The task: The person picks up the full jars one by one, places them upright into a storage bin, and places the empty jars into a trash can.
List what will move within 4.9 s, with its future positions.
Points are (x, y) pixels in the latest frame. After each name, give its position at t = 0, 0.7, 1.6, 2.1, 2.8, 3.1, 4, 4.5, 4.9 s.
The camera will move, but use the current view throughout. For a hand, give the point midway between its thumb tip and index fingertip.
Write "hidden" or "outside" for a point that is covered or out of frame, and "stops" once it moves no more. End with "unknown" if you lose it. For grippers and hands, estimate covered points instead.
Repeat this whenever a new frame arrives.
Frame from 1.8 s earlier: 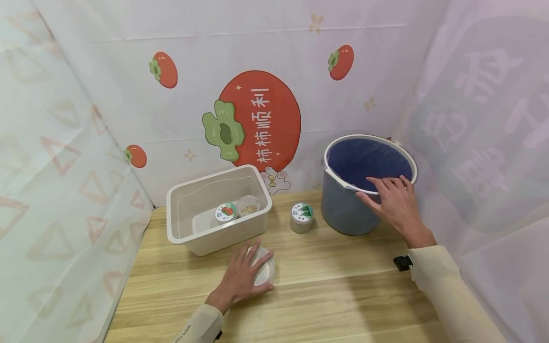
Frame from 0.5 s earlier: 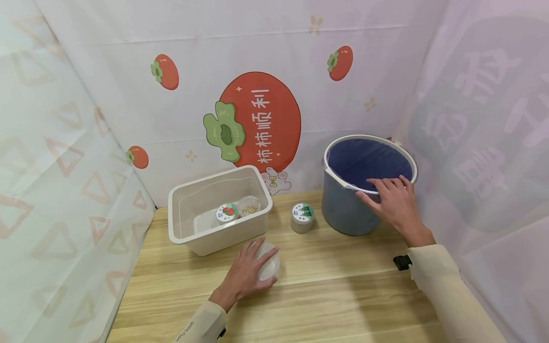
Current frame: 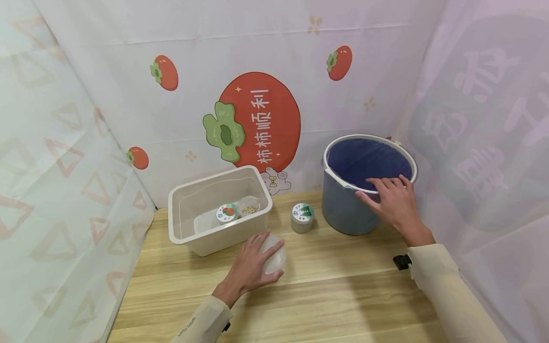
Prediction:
clear plastic jar with white lid: (272, 255) (279, 240) (292, 218) (301, 206) (314, 189) (324, 179) (346, 160) (361, 150) (369, 143)
left hand: (283, 259) (291, 243) (303, 220) (311, 208) (327, 193) (337, 183) (360, 164) (376, 154) (385, 147)

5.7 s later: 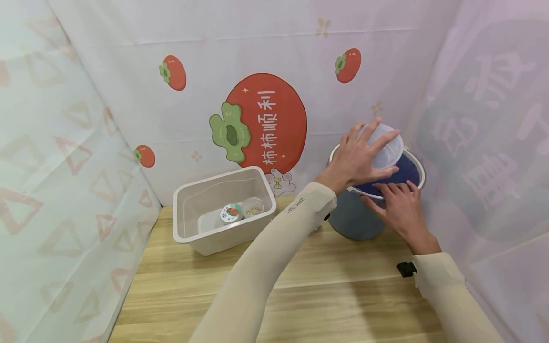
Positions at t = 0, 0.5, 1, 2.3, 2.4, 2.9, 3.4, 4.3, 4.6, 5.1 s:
clear plastic jar with white lid: (384, 148) (378, 157) (373, 162) hidden hidden hidden hidden hidden hidden hidden
small jar with green-patterned lid: (317, 227) (317, 227) (317, 227) (317, 227) (317, 227) (317, 227) (317, 227) (317, 227) (317, 227) (310, 216)
left hand: (399, 150) (393, 158) (386, 164) (353, 162) (351, 161) (339, 163) (326, 173) (323, 201) (323, 206) (322, 214)

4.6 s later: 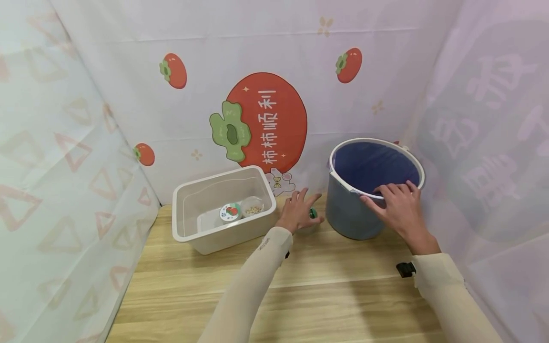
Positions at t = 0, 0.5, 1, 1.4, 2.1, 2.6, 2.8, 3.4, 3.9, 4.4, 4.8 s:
small jar with green-patterned lid: (309, 218) (309, 217) (308, 217) (309, 217) (306, 214) (308, 209) (309, 206) (309, 192) (313, 179) (319, 161) (325, 149)
left hand: (323, 206) (322, 214) (319, 218) (317, 218) (315, 214) (318, 209) (319, 205) (319, 191) (323, 178) (330, 161) (336, 149)

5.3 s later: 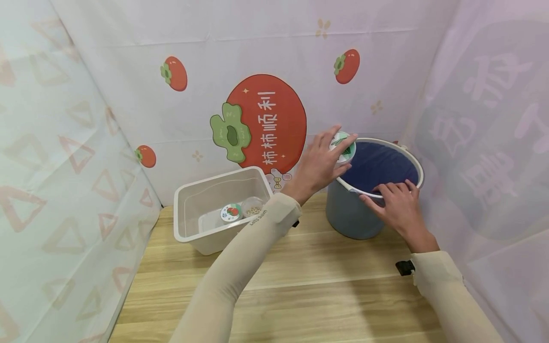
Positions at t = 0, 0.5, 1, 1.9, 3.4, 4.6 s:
small jar with green-patterned lid: (342, 150) (357, 158) (366, 161) hidden hidden hidden
left hand: (355, 150) (368, 163) (378, 167) (375, 170) (345, 172) (309, 184)

